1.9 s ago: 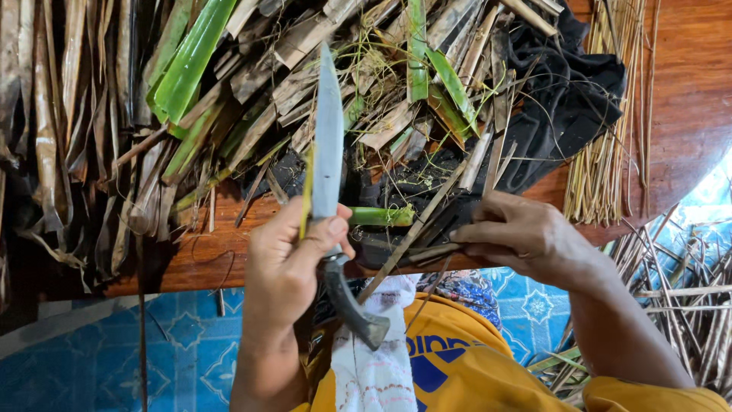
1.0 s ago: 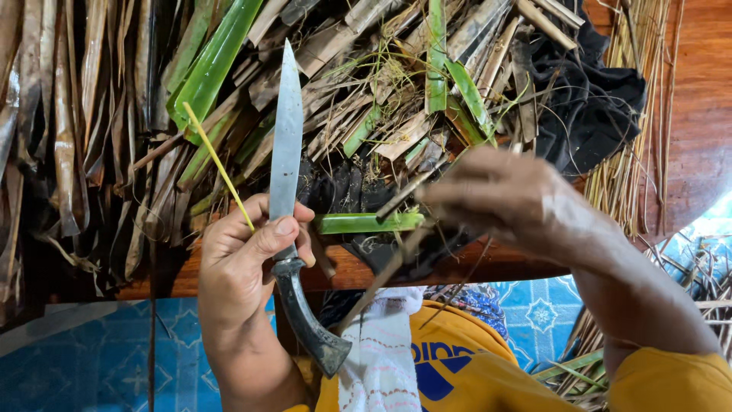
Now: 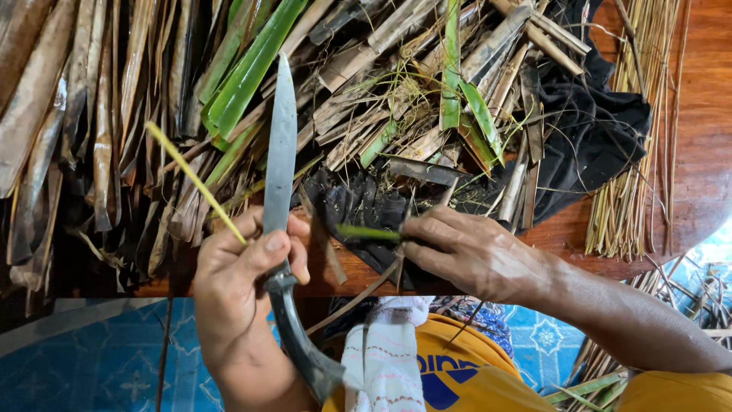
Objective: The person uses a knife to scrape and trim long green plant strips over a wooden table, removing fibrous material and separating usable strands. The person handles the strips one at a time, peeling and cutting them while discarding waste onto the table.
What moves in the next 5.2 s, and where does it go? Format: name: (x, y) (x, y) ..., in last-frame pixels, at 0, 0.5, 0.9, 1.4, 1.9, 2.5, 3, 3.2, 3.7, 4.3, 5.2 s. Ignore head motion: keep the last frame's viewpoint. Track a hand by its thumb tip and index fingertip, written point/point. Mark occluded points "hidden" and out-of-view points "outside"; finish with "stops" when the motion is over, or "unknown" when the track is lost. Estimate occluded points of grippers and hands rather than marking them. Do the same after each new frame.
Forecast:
knife with black curved handle: (276, 229) (324, 241) (319, 229) (331, 229) (308, 244) (329, 242) (321, 219) (398, 226) (459, 230) (508, 208) outside
thin yellow-green leaf midrib: (232, 227) (286, 227) (285, 215) (299, 217) (269, 246) (294, 232) (288, 200) (384, 187) (457, 209) (487, 171) (361, 271)
short green leaf piece: (372, 233) (493, 33) (538, 75) stops
tan dried leaf scrap with thin tail: (514, 189) (514, 189) (514, 189) (514, 189) (479, 121) (490, 152) (494, 170) stops
left hand: (283, 236)/(305, 230) (330, 253)/(349, 247) (324, 236)/(343, 233) (335, 236)/(354, 234) (306, 269)/(335, 262) (324, 260)/(352, 257) (327, 232)/(353, 227) (403, 232)/(421, 235) (463, 241)/(479, 246) (468, 206)/(462, 152) (513, 251)/(529, 206)
right hand: (418, 256)/(406, 248) (508, 80)/(503, 76) (574, 135)/(564, 122) (548, 190)/(526, 171) (510, 170)/(480, 160) (552, 182)/(554, 172) (437, 257)/(409, 232) (470, 251)/(461, 222) (525, 271)/(532, 249) (504, 268)/(511, 200) (668, 236)/(680, 211)

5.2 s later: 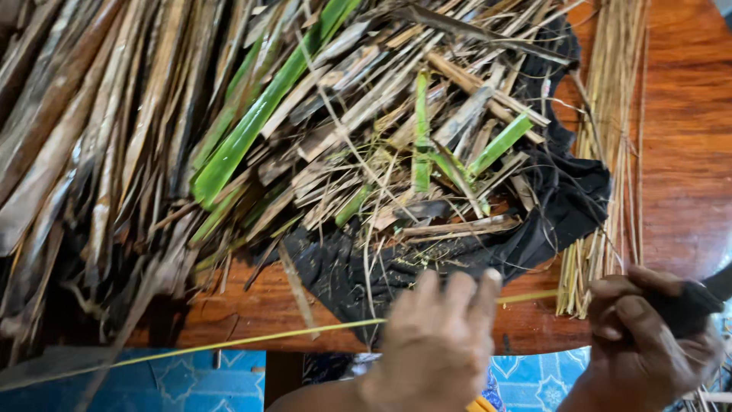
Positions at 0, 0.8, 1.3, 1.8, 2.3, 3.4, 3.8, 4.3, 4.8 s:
knife with black curved handle: (715, 288) (590, 273) outside outside outside (580, 245) (464, 249) (398, 286) (425, 270)
thin yellow-green leaf midrib: (332, 327) (312, 286) (491, 216) outside (673, 152) (623, 178) stops
left hand: (476, 313)/(489, 269) (514, 314)/(511, 311) (241, 224)/(240, 218) (320, 230)/(271, 191) (360, 243)/(342, 209) (380, 264)/(356, 252) (367, 234)/(349, 201) (367, 268)/(380, 287) (261, 258)/(277, 253)
right hand: (624, 301)/(635, 277) (552, 326)/(567, 298) (720, 327)/outside outside (724, 310)/outside (558, 284)/(581, 275) (477, 281)/(480, 270) (432, 319)/(439, 261) (418, 300)/(395, 266)

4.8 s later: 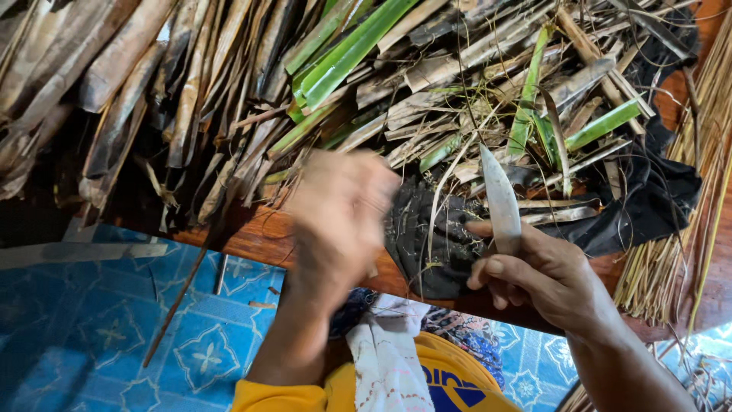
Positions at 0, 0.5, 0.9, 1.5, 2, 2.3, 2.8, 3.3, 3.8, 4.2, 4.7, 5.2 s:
knife with black curved handle: (507, 235) (506, 258) (510, 271) (513, 273) (566, 264) (588, 251) (615, 216) (602, 215) (585, 203) (552, 228) (521, 220) (517, 213)
long brown palm leaflet: hidden hidden hidden (255, 60) (466, 89) (501, 79) (560, 65) (463, 33) (521, 40) (570, 49) (680, 81) (731, 70)
left hand: (374, 177)/(381, 179) (285, 127)/(285, 107) (222, 129)/(197, 104) (248, 162)/(249, 155) (415, 223)/(427, 185) (442, 217)/(458, 184) (468, 207)/(484, 192) (402, 178)/(419, 157) (448, 203)/(461, 185) (462, 215)/(489, 203) (477, 214)/(503, 213) (489, 206)/(507, 209)
right hand: (493, 263)/(471, 225) (504, 285)/(469, 255) (510, 295)/(475, 267) (513, 296)/(479, 268) (569, 281)/(536, 233) (586, 272)/(563, 246) (613, 235)/(605, 218) (608, 231)/(565, 205) (583, 205)/(553, 191) (560, 243)/(521, 182) (527, 230)/(501, 180) (524, 225)/(501, 179)

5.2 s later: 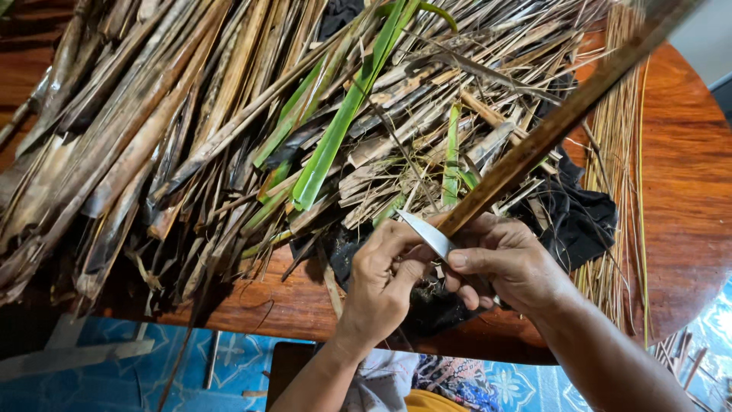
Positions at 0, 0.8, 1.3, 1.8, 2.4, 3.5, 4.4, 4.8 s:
knife with black curved handle: (446, 250) (490, 249) (480, 235) (473, 265) (473, 247) (454, 244) (453, 238) (437, 239)
long brown palm leaflet: (555, 126) (431, 138) (418, 127) (417, 132) (416, 124) (461, 132) (434, 147) (456, 147)
left hand: (420, 247)/(435, 247) (409, 236)/(411, 225) (409, 237)/(407, 232) (412, 246)/(404, 230) (405, 252)/(397, 228) (405, 240)/(414, 250) (402, 235)/(413, 248) (409, 241)/(420, 248)
right hand: (453, 259)/(429, 224) (490, 251)/(483, 239) (481, 223)/(472, 221) (443, 281)/(445, 266) (443, 261)/(450, 249) (451, 250)/(438, 236) (456, 246)/(444, 204) (436, 243)/(421, 224)

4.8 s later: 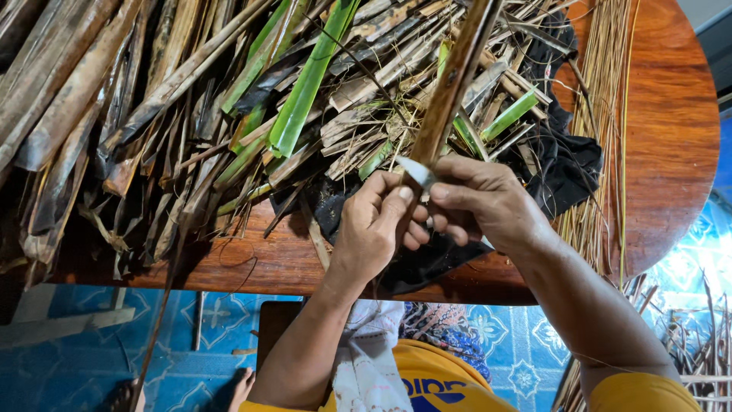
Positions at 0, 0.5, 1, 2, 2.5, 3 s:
knife with black curved handle: (432, 185) (437, 187) (440, 208) (429, 200) (432, 205) (440, 185)
long brown palm leaflet: (453, 82) (496, 83) (500, 84) (484, 91) (483, 80) (486, 78)
left hand: (402, 188)/(413, 196) (403, 182)/(412, 188) (411, 193)/(423, 199) (412, 197)/(422, 221) (399, 196)/(408, 194) (402, 200)/(412, 196)
right hand: (432, 189)/(415, 170) (440, 195)/(409, 162) (445, 215)/(415, 176) (429, 198)/(412, 175) (436, 207)/(410, 180) (433, 188)/(419, 180)

